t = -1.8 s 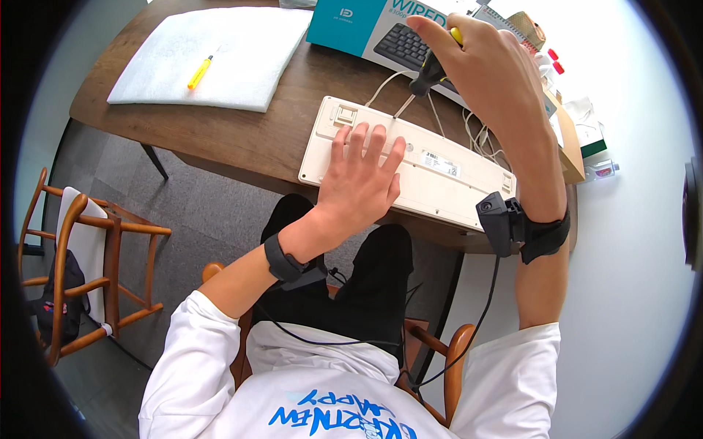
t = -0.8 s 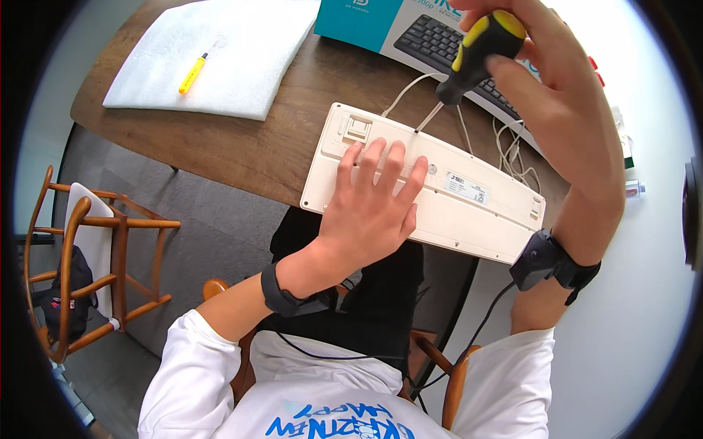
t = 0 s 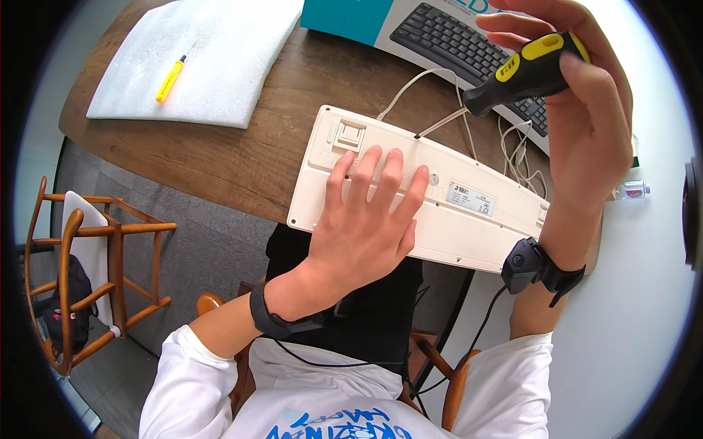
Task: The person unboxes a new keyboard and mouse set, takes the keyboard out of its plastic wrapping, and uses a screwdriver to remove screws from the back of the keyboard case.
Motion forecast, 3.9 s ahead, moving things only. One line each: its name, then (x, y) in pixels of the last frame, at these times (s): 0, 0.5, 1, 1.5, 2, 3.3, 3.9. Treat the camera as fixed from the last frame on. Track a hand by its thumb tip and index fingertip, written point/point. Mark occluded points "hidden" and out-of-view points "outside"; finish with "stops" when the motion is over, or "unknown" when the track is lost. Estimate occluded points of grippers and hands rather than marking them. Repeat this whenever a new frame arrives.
black and yellow screwdriver: (501, 90) (506, 94) (494, 86) (495, 90) (499, 96) (513, 115) (525, 147)
right hand: (570, 45)/outside (588, 53)/outside (514, 41)/(534, 41) (558, 54)/(562, 40) (555, 67)/(557, 34) (578, 117)/(570, 81) (575, 175)/(590, 121)

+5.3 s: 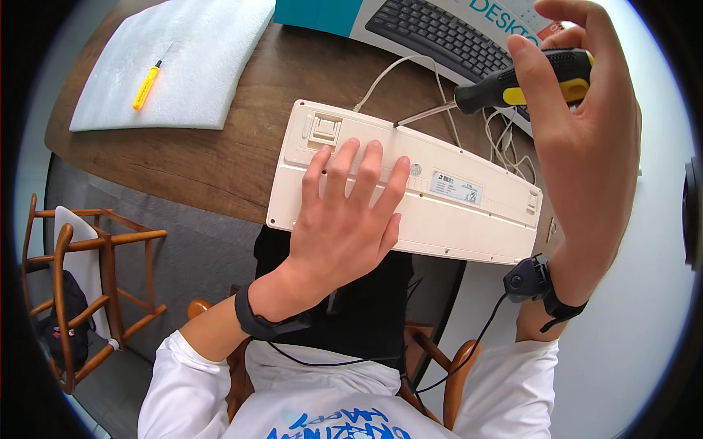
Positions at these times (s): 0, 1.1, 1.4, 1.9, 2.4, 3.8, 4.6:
black and yellow screwdriver: (491, 92) (455, 82) (466, 85) (496, 84) (492, 97) (461, 87) (451, 102)
small dark screw: (395, 125) (389, 125) (393, 130) (385, 130) (385, 130) (379, 138) (376, 138)
right hand: (517, 55)/(530, 15) (466, 38)/(484, 16) (474, 4)/outside (568, 26)/(561, 36) (547, 36)/(547, 52) outside (460, 41)/(503, 39)

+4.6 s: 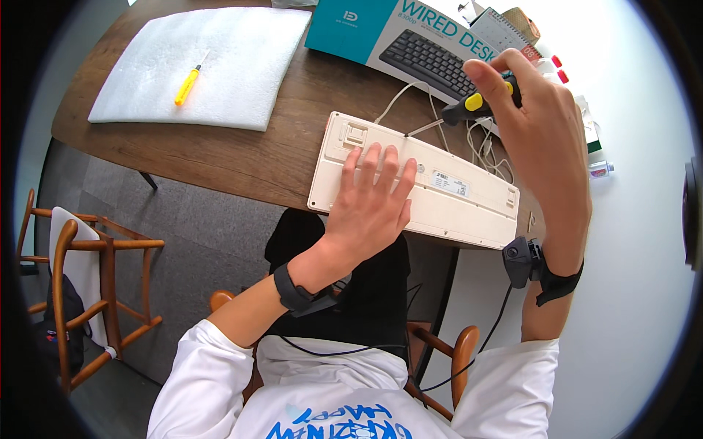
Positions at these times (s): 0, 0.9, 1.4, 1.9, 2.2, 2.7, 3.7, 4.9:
black and yellow screwdriver: (464, 110) (474, 121) (505, 133) (494, 169) (480, 176) (479, 171) (479, 169) (484, 227)
small dark screw: (405, 136) (408, 138) (407, 135) (406, 132) (405, 131) (403, 129) (406, 123) (409, 174)
right hand: (472, 78)/(492, 74) (489, 105)/(511, 95) (539, 132)/(553, 127) (533, 186)/(523, 182) (516, 190)/(508, 188) (516, 186)/(507, 183) (517, 185)/(507, 181) (523, 248)/(509, 237)

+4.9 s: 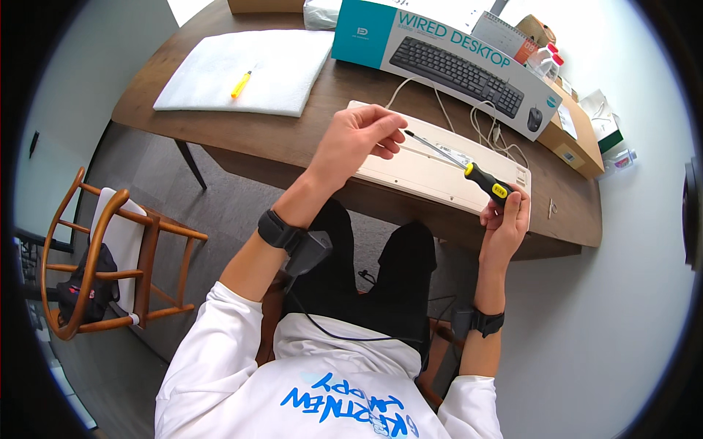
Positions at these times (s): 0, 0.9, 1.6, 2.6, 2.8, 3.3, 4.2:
black and yellow screwdriver: (478, 176) (488, 183) (528, 133) (505, 97) (498, 91) (490, 81) (497, 92)
small dark screw: (404, 131) (276, 87) (281, 79) stops
left hand: (396, 117)/(403, 125) (270, 89)/(273, 79) (439, 142)/(442, 124) (444, 141)/(449, 124) stops
right hand: (519, 192)/(506, 187) (528, 199)/(515, 192) (558, 129)/(564, 130) (517, 79)/(530, 81) (509, 70)/(523, 72) (490, 53)/(512, 69) (496, 59)/(506, 64)

